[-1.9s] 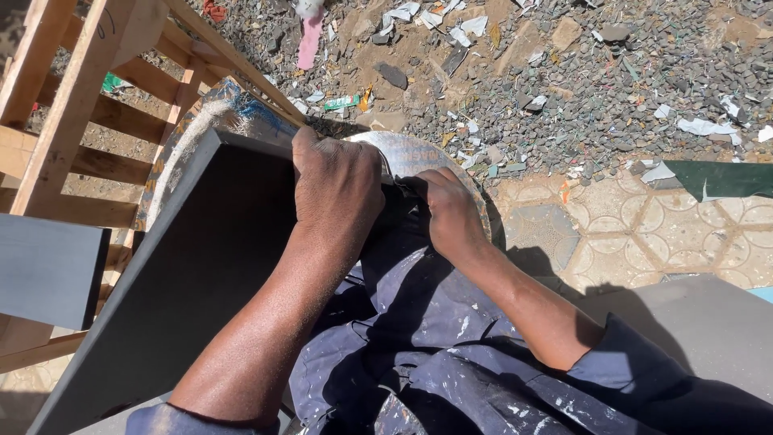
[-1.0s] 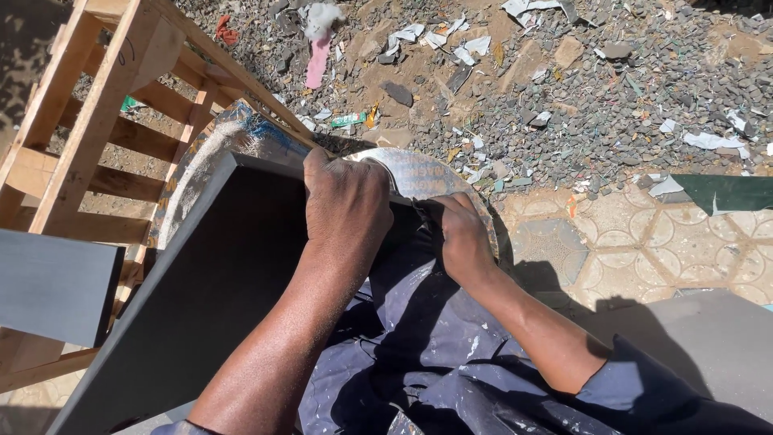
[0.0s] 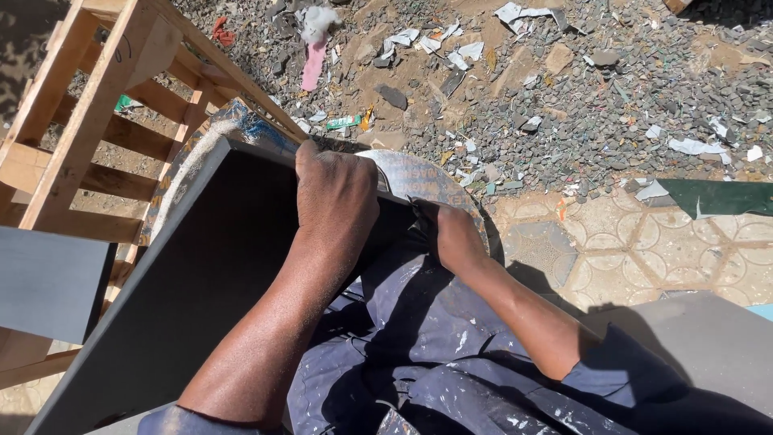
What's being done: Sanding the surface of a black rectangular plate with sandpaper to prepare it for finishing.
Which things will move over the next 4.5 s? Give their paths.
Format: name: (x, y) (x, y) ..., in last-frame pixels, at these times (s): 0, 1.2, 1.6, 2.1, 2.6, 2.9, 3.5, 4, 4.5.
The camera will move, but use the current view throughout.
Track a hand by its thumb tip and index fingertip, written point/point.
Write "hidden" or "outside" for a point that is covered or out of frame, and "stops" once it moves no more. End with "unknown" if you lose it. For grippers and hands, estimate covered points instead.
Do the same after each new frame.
black rectangular plate: (223, 290) (243, 297) (224, 285) (249, 315) (250, 314) (243, 301) (213, 314) (159, 281) (159, 329)
folded sandpaper sheet: (423, 224) (406, 221) (401, 229) (356, 225) (357, 235) (373, 142) (436, 175) (332, 227) (303, 279)
left hand: (351, 175)/(350, 193) (379, 174)/(362, 177) (346, 134)/(331, 168) (248, 163)/(240, 147) (299, 182)/(276, 183) (312, 187)/(277, 190) (225, 210)/(183, 211) outside (151, 247)/(61, 233)
right hand: (434, 212)/(417, 216) (409, 230)/(392, 189) (399, 215)/(389, 192) (367, 229)/(338, 209) (364, 236)/(327, 213) (385, 134)/(368, 133) (444, 171)/(433, 162) (323, 199)/(300, 163) (286, 256)/(272, 243)

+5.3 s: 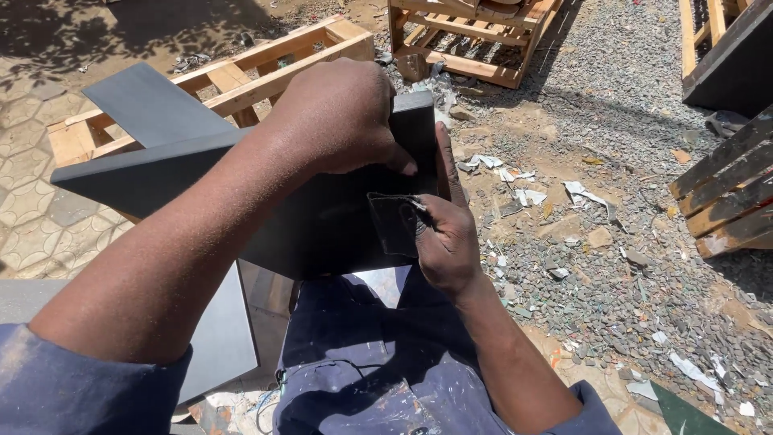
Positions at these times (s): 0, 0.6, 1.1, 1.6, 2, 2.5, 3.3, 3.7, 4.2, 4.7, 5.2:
black rectangular plate: (296, 205) (341, 243) (366, 270) (370, 258) (368, 261) (370, 258) (375, 260) (374, 256) (370, 255) (380, 259) (377, 260)
folded sandpaper sheet: (396, 222) (484, 221) (467, 251) (445, 317) (438, 322) (429, 321) (474, 248) (418, 297) (426, 293) (462, 295) (438, 320)
left hand: (399, 166)/(369, 134) (325, 250)/(321, 249) (369, 296)/(389, 257) (374, 307)/(404, 271) (372, 306)/(402, 273) (375, 303)/(400, 269) (377, 303)/(402, 268) (393, 295)/(403, 268) (375, 300)/(401, 266) (378, 311)/(411, 272) (378, 312)/(409, 274)
right hand: (407, 203)/(399, 213) (498, 209)/(489, 216) (485, 264)/(469, 241) (425, 289)/(439, 282) (418, 296)/(431, 290) (411, 309)/(422, 298) (487, 255)/(481, 233) (417, 314)/(391, 294) (419, 301)/(411, 281) (454, 265)/(458, 265) (415, 299)/(426, 302)

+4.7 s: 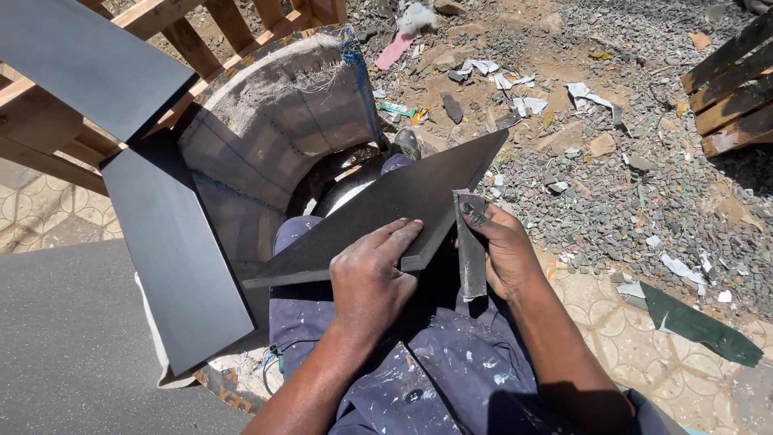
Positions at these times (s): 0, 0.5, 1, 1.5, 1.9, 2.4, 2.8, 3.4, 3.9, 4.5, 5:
black rectangular plate: (386, 215) (384, 216) (380, 215) (383, 216) (384, 208) (381, 213) (372, 214) (359, 220) (348, 223) (357, 222) (367, 215)
folded sandpaper sheet: (471, 242) (452, 272) (458, 254) (471, 233) (435, 273) (477, 201) (491, 193) (424, 229) (446, 193) (437, 206) (454, 188)
left hand: (389, 268)/(421, 226) (389, 269)/(420, 230) (391, 266)/(416, 234) (390, 262)/(413, 235) (389, 252)/(412, 230) (383, 252)/(406, 230) (375, 256)/(402, 227) (380, 255)/(400, 221) (373, 251)/(393, 217) stops
right hand: (463, 212)/(465, 211) (427, 253)/(438, 255) (441, 230)/(452, 241) (456, 210)/(465, 216) (415, 257)/(423, 257) (460, 181)/(472, 182) (491, 177)/(491, 178) (428, 249)/(401, 227) (454, 205)/(441, 186) (445, 216)/(432, 213) (465, 208)/(450, 177)

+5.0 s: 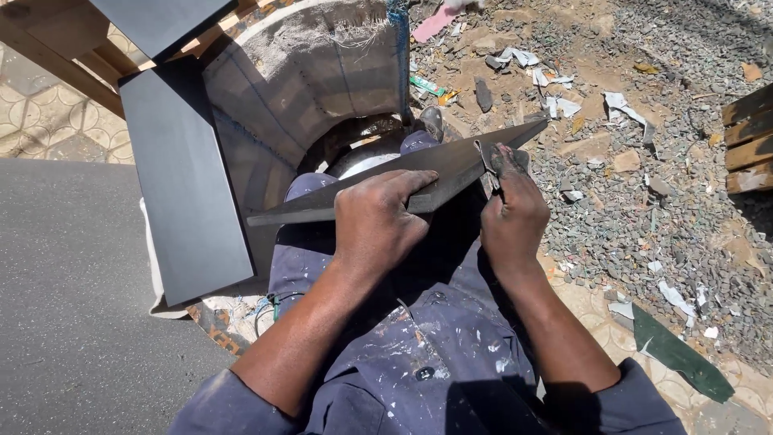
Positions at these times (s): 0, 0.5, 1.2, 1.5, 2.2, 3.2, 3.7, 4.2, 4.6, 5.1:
black rectangular plate: (405, 175) (397, 181) (407, 174) (411, 173) (402, 196) (396, 194) (392, 199) stops
folded sandpaper sheet: (500, 164) (520, 177) (439, 192) (514, 175) (488, 194) (494, 170) (497, 163) (524, 152) (510, 179) (494, 182)
left hand: (407, 215)/(433, 180) (372, 202)/(384, 174) (359, 201)/(352, 190) (387, 194)/(376, 192) (432, 186)/(409, 188) (440, 173)/(418, 182) (437, 179)/(409, 183) (435, 189)/(416, 192) (431, 200)/(436, 98) (425, 191)/(414, 168)
right hand: (506, 187)/(499, 151) (526, 185)/(517, 171) (468, 194)/(455, 185) (523, 176)/(512, 165) (460, 165)/(480, 166) (467, 181)/(451, 143) (480, 185)/(461, 168) (515, 166)/(489, 132) (467, 185)/(447, 144) (463, 204)/(436, 168)

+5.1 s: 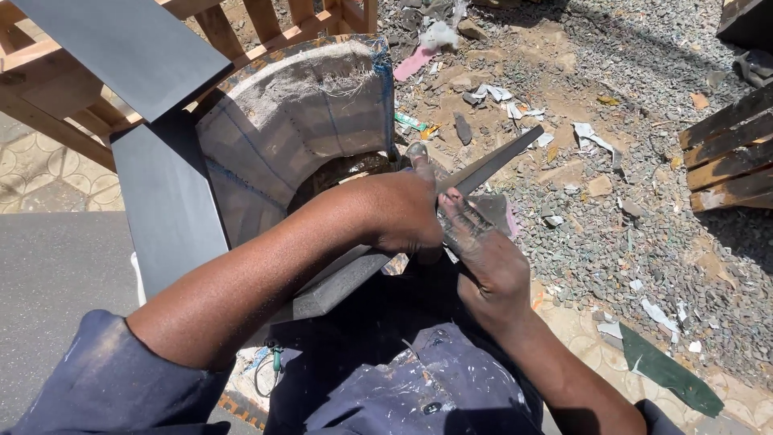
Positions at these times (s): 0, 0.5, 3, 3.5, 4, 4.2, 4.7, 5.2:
black rectangular plate: (386, 239) (397, 241) (448, 183) (395, 189) (335, 191) stops
folded sandpaper sheet: (486, 220) (495, 216) hidden (387, 170) (380, 163) (408, 161) (421, 208) (515, 198)
left hand: (420, 231)/(407, 207) (447, 231)/(437, 160) unknown
right hand: (457, 242)/(430, 210) (477, 238)/(457, 206) (365, 225)/(363, 214) (401, 170)/(398, 172) (396, 163)/(394, 162) (426, 167)/(433, 171) (452, 216)/(455, 225) (521, 170)/(520, 184)

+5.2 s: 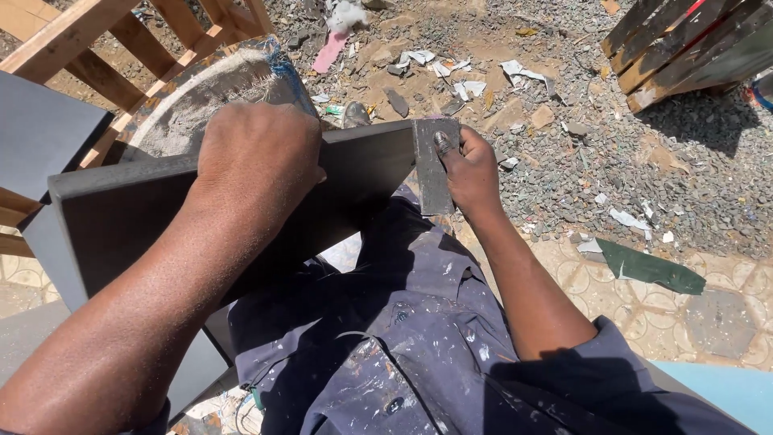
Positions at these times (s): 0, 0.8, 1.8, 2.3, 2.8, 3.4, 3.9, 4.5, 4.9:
black rectangular plate: (248, 217) (280, 251) (266, 255) (273, 252) (233, 259) (272, 243) (258, 245) (253, 234) (252, 240)
folded sandpaper sheet: (436, 163) (408, 210) (389, 184) (412, 167) (363, 170) (415, 170) (410, 171) (407, 167) (399, 165)
left hand: (288, 153)/(280, 169) (341, 186)/(341, 188) (345, 171)/(340, 165) (343, 189)/(346, 192) (313, 193)/(308, 191) (359, 167)/(361, 159) (346, 165)/(344, 125) stops
right hand: (431, 134)/(436, 148) (383, 181)/(397, 171) (405, 197)/(381, 181) (427, 192)/(401, 169) (384, 190)/(359, 163) (429, 186)/(410, 165) (416, 191)/(387, 167) (432, 180)/(410, 160) (416, 188)/(388, 170)

